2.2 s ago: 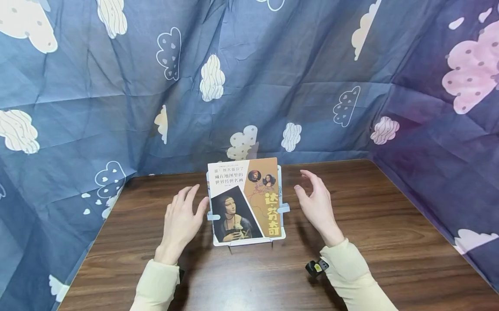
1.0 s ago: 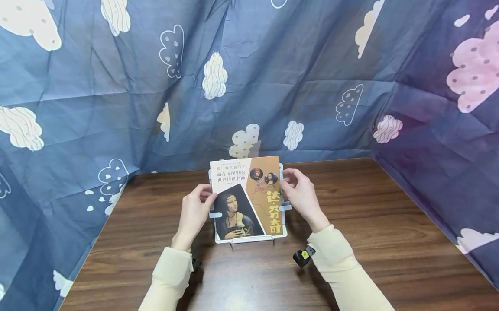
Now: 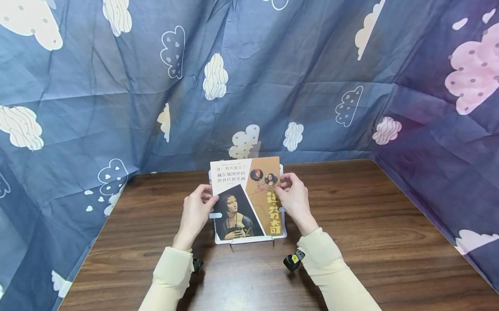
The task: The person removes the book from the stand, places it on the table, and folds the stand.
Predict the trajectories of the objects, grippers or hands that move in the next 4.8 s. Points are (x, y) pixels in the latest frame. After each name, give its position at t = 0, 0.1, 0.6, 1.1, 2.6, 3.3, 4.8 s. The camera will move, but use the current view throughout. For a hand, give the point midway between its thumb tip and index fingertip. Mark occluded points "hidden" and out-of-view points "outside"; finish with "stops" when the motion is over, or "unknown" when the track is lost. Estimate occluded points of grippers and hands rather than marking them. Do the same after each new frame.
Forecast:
orange and white art book: (248, 198) (248, 198) (248, 198) (248, 198) (247, 185) (248, 170) (325, 162)
left hand: (223, 193) (223, 193) (224, 193) (223, 194) (222, 182) (221, 167) (296, 161)
right hand: (286, 183) (286, 183) (286, 183) (287, 182) (287, 170) (290, 155) (360, 137)

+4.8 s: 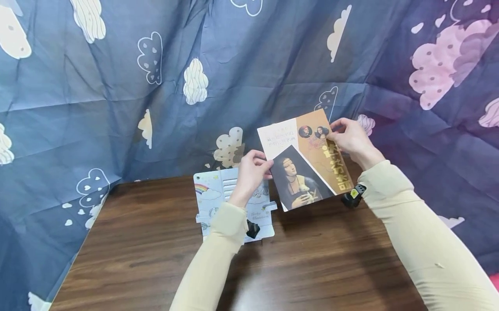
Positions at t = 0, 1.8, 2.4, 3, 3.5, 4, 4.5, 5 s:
orange and white art book: (305, 160) (337, 209) stops
left hand: (278, 160) (314, 206) (320, 207) (329, 203) (315, 189) (272, 174) (244, 167) (215, 169)

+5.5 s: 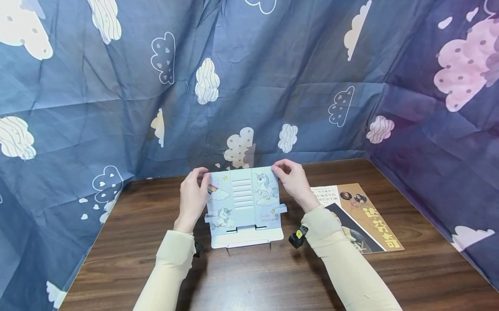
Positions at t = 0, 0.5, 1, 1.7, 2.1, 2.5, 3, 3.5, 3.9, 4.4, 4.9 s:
left hand: (217, 173) (215, 176) (212, 181) (214, 191) (224, 199) (234, 207) (247, 214) (255, 216) (254, 216) (252, 218) (238, 218)
right hand: (280, 168) (278, 166) (269, 159) (259, 155) (255, 154) (248, 156) (240, 160) (237, 162) (238, 172) (241, 188) (243, 201)

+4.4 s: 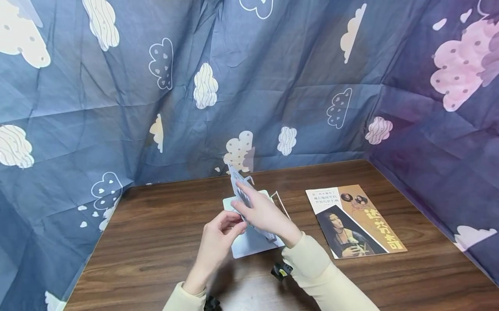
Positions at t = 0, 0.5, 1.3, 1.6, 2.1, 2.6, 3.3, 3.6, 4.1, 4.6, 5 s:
light blue unicorn book stand: (251, 216) (250, 216) (251, 216) (250, 217) (250, 216) (254, 217) (260, 214) stops
left hand: (253, 221) (239, 222) (241, 223) stops
right hand: (241, 192) (244, 205) (244, 206) (243, 206) (244, 206) (254, 202) (279, 193) (286, 192) (289, 192) (286, 193) (282, 194)

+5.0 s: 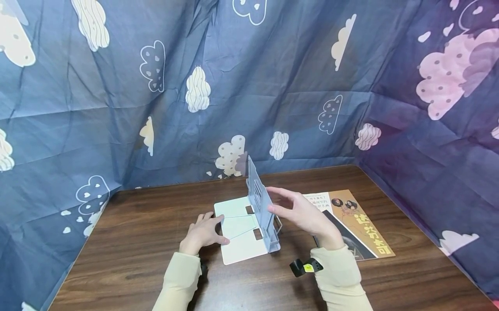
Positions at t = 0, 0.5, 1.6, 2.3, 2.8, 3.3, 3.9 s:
light blue unicorn book stand: (252, 219) (251, 219) (245, 220) (242, 219) (240, 219) stops
right hand: (273, 199) (267, 201) (245, 209) (237, 215) (229, 223) (232, 225) (249, 214)

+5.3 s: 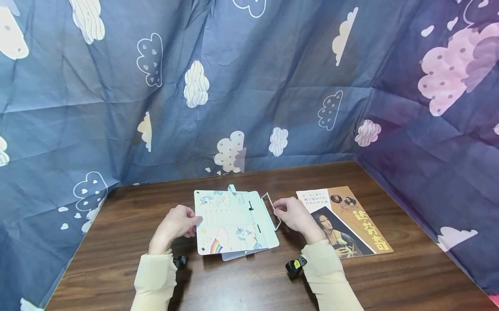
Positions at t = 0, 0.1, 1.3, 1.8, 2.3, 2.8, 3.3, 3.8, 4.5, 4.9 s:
left hand: (206, 223) (206, 224) (205, 234) (206, 222) (210, 225) (210, 225) unknown
right hand: (282, 208) (282, 209) (282, 209) (283, 211) (282, 212) (276, 214) (272, 215) (272, 210) stops

